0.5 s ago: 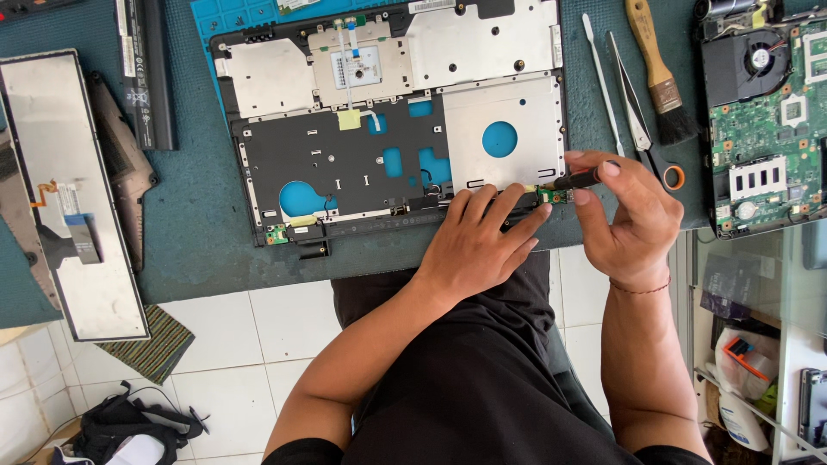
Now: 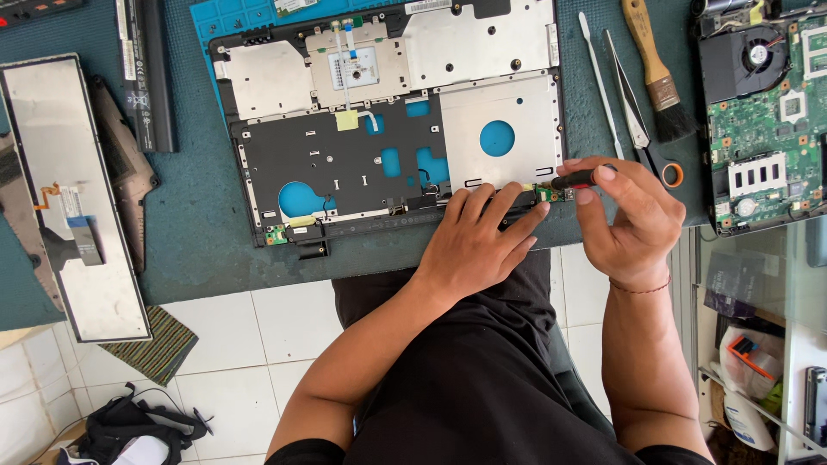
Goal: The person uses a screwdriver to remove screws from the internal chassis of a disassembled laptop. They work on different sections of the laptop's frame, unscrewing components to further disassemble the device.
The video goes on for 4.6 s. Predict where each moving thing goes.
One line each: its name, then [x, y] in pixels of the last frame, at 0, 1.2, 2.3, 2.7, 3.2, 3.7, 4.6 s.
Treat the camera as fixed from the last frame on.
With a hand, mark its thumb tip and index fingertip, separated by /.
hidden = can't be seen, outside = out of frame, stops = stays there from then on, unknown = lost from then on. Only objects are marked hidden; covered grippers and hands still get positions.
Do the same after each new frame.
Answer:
left hand: [533, 235]/[545, 207] [533, 233]/[553, 202] [534, 236]/[554, 202] [535, 235]/[554, 203] [535, 234]/[553, 202] [537, 235]/[556, 202] [541, 232]/[561, 198]
right hand: [589, 184]/[597, 173] [569, 183]/[587, 173] [593, 181]/[598, 166] [589, 184]/[595, 165] [589, 181]/[599, 162] [588, 179]/[600, 160] [570, 189]/[575, 170]

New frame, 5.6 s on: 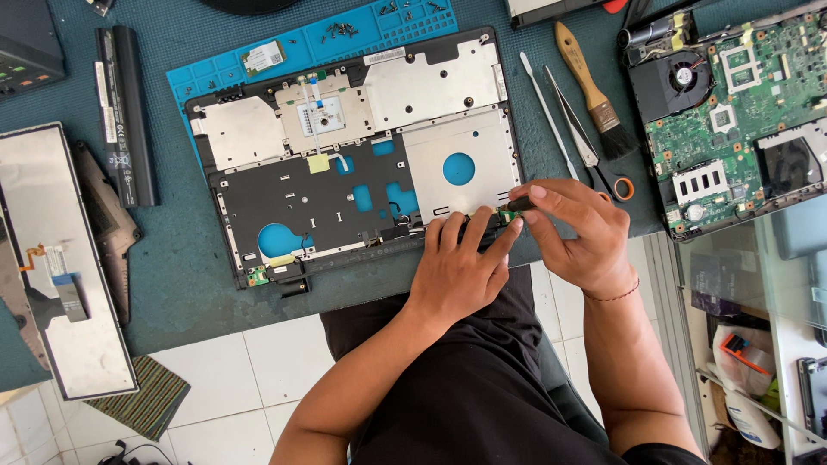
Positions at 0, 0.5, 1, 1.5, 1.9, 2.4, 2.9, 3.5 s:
black and red screwdriver: [521, 204] [515, 204] [597, 176] [570, 154] [570, 156] [551, 156] [557, 145] [551, 140]
black and silver laptop chassis: [360, 159] [360, 159] [360, 159] [360, 159] [360, 159] [360, 167] [369, 189] [371, 192]
left hand: [507, 255]/[520, 220] [506, 254]/[519, 221] [504, 256]/[512, 224] [503, 268]/[494, 213] [259, 250]/[205, 225] [258, 277]/[232, 242] [250, 289]/[239, 292] [221, 241]/[208, 250]
right hand: [525, 206]/[522, 189] [516, 207]/[515, 188] [629, 165]/[667, 146] [576, 164]/[593, 155] [544, 159]/[544, 167] [509, 171]/[532, 172] [519, 162]/[546, 173] [507, 168]/[543, 170]

